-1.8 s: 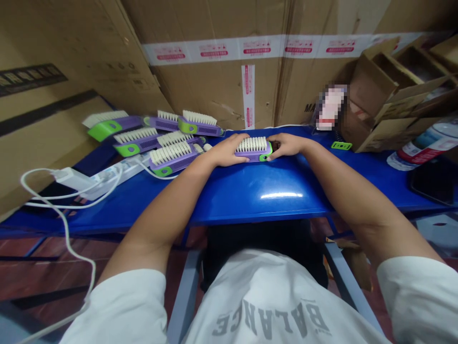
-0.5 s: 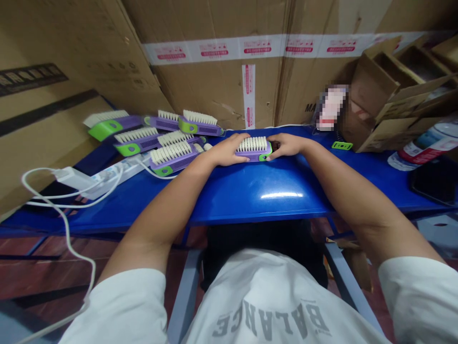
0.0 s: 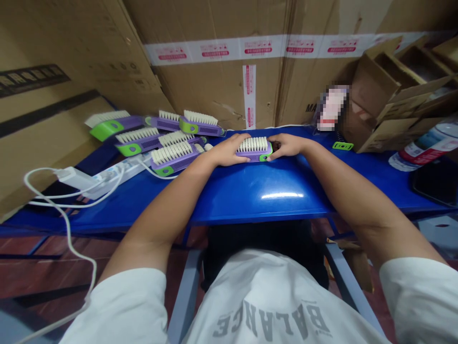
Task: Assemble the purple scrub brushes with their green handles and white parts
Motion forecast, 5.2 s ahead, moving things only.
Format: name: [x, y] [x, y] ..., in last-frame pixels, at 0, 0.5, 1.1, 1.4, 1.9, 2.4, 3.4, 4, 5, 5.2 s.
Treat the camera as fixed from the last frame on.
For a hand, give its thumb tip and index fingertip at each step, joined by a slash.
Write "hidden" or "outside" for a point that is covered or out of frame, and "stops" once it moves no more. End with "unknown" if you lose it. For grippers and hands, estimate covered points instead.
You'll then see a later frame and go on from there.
small green end cap: [343, 146] [343, 146] [343, 146] [343, 146] [343, 146] [343, 146] [322, 157] [301, 152] stops
left hand: [247, 161]/[251, 137] [247, 161]/[251, 137] [247, 161]/[250, 136] [247, 161]/[249, 136] [250, 161]/[251, 136] [248, 152]/[251, 134] [252, 154]/[244, 132] [248, 153]/[258, 141] [256, 171]/[259, 143] [256, 163]/[251, 142]
right hand: [265, 163]/[263, 151] [265, 163]/[262, 151] [264, 162]/[263, 150] [267, 163]/[263, 150] [292, 140]/[300, 131] [300, 138]/[311, 131] [302, 144]/[306, 143] [293, 146]/[282, 140] [282, 147]/[278, 140] [280, 146]/[281, 144]

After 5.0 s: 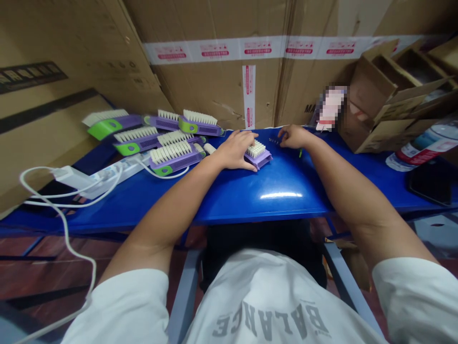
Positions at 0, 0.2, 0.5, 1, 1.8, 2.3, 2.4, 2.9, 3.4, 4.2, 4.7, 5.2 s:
purple scrub brush with white bristles: [255, 154] [249, 150] [245, 149] stops
small green end cap: [301, 153] [301, 153] [301, 153] [289, 146] [289, 144] [289, 145] [289, 145] [288, 146] [286, 145] [285, 145] stops
thin metal coil spring: [275, 140] [273, 141] [271, 144] [270, 148] [272, 150] [272, 148] stops
left hand: [256, 171]/[259, 144] [255, 163]/[250, 143] [254, 156]/[249, 140] [252, 155]/[248, 139] [251, 153]/[246, 138] stops
right hand: [281, 148]/[277, 140] [279, 146]/[280, 144] [276, 146]/[286, 145] [275, 152]/[281, 145] [289, 154]/[279, 144] [292, 155]/[282, 144] [291, 155]/[282, 144] [290, 154]/[281, 142] [289, 155]/[280, 142] [287, 154]/[278, 142] stops

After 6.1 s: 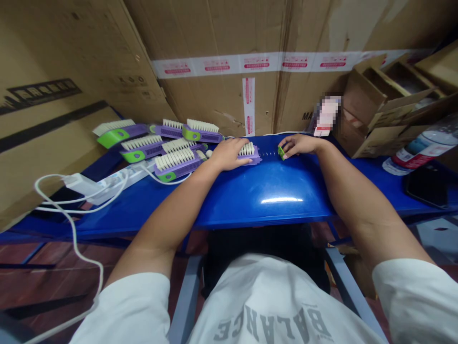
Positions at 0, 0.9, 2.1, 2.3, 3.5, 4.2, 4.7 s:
small green end cap: [281, 153] [279, 153] [277, 154] [276, 154] [274, 154] stops
right hand: [282, 161]/[278, 150] [279, 163]/[276, 151] [277, 164]/[274, 152] [276, 164]/[274, 152] [274, 165]/[272, 153] stops

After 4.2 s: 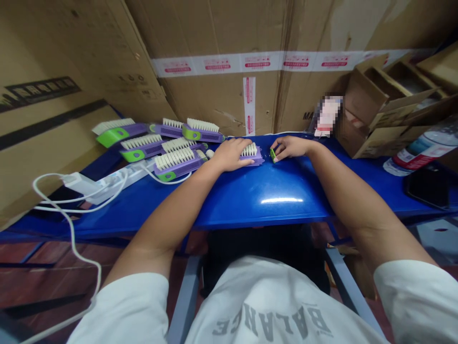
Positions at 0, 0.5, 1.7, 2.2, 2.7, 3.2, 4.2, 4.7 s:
small green end cap: [273, 155] [272, 154] [269, 154] [269, 154] [268, 154] [266, 154] stops
right hand: [272, 165]/[270, 153] [271, 165]/[269, 153] [268, 164]/[266, 153] [268, 164]/[266, 152] [266, 164]/[264, 153] [265, 165]/[263, 152] [263, 166]/[259, 154] [262, 166]/[258, 154]

